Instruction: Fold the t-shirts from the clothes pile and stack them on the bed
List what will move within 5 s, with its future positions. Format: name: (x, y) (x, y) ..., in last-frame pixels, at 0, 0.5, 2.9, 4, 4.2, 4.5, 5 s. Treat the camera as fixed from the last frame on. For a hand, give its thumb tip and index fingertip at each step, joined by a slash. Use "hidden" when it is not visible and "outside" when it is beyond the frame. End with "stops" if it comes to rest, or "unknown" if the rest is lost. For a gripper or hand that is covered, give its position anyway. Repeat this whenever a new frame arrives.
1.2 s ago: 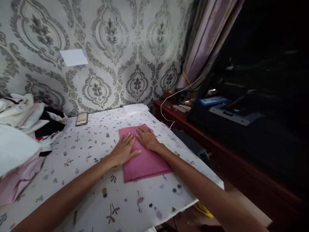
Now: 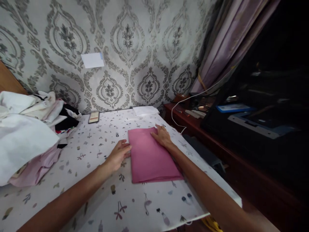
pink t-shirt: (152, 155) (140, 148) (143, 110) stops
left hand: (131, 146)/(129, 141) (128, 144)/(128, 136) (135, 114)/(132, 111) (113, 151)/(119, 149) (99, 147)/(105, 144) (77, 138)/(82, 135) (59, 130)/(61, 129)
right hand: (151, 133)/(155, 125) (155, 127)/(155, 127) (152, 107)/(154, 104) (121, 139)/(119, 134) (116, 142)/(114, 138) (116, 141)/(113, 137) (113, 141)/(111, 138)

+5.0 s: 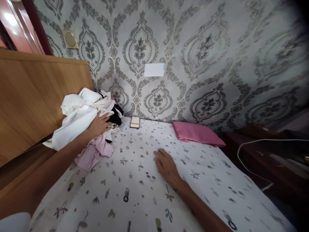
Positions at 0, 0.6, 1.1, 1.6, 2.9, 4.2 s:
white t-shirt with plaid print: hidden hidden (112, 132) hidden (151, 181) (175, 207)
left hand: (109, 127)/(111, 127) (107, 127)/(113, 125) (108, 124)/(113, 125) (105, 120)/(109, 120) (124, 160)/(125, 161) (136, 152)/(146, 147)
right hand: (156, 157)/(152, 153) (113, 127)/(111, 128) (115, 124)/(112, 125) unknown

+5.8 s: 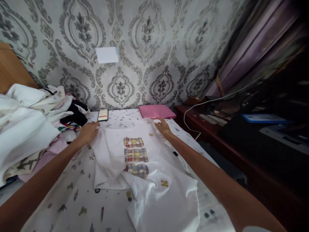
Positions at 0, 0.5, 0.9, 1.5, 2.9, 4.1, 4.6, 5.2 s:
white t-shirt with plaid print: (139, 158) (138, 159) (134, 158) (133, 158) (147, 150) (146, 158) (142, 157) (142, 157)
left hand: (98, 129)/(101, 127) (102, 172)/(109, 174) (60, 175)/(58, 182) (87, 136)/(87, 135) (149, 110)/(149, 102) unknown
right hand: (153, 121)/(154, 119) (160, 220)/(154, 209) (164, 229)/(157, 210) (174, 208)/(168, 210) (213, 171)/(214, 165) (222, 219)/outside (185, 172)/(184, 176) (142, 144)/(141, 136)

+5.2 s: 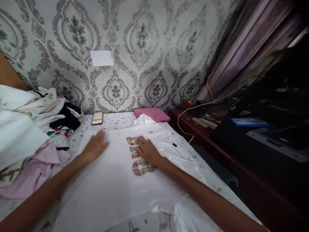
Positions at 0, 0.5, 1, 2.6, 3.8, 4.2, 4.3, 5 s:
left hand: (106, 143)/(104, 134) (97, 137)/(96, 131) (119, 218)/(131, 197) (161, 175)/(162, 161) (89, 147)/(91, 147) (88, 151)/(92, 151) (86, 151)/(90, 151) (104, 150)/(107, 144)
right hand: (137, 148)/(135, 140) (158, 130)/(158, 127) (165, 188)/(159, 171) (156, 145)/(153, 138) (167, 132)/(168, 130) (173, 147)/(170, 144) (173, 144)/(172, 142) (155, 134)/(154, 130)

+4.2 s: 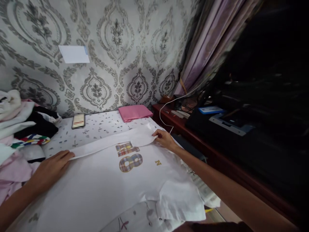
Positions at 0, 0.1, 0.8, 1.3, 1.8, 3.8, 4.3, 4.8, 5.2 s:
white t-shirt with plaid print: (125, 161) (124, 162) (124, 164) (124, 164) (124, 164) (118, 158) (118, 158) (121, 157) (121, 157)
left hand: (68, 158)/(74, 157) (66, 159)/(72, 157) (88, 154)/(92, 147) (76, 161)/(75, 150) (73, 162)/(73, 150) unknown
right hand: (156, 139)/(153, 137) (156, 137)/(155, 135) (140, 130)/(138, 126) (143, 128)/(144, 124) (142, 150)/(141, 148) (168, 136)/(168, 142) (167, 146)/(165, 147) (157, 138)/(157, 139) (154, 139)/(153, 137)

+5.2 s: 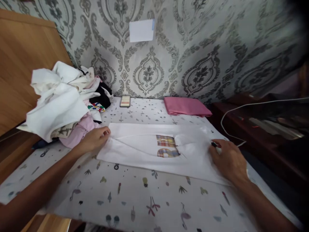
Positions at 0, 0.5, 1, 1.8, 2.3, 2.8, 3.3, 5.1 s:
left hand: (110, 134)/(110, 135) (115, 144)/(111, 146) (107, 142)/(107, 141) (210, 166)/(218, 168) (216, 173)/(224, 170) (206, 167)/(210, 156) (163, 142)/(160, 130) (136, 145)/(140, 143)
right hand: (211, 145)/(210, 142) (147, 161)/(141, 155) (169, 157)/(161, 149) (243, 183)/(239, 178) (258, 193)/(253, 176) (222, 178)/(219, 161) (187, 128)/(191, 124) (135, 126)/(132, 126)

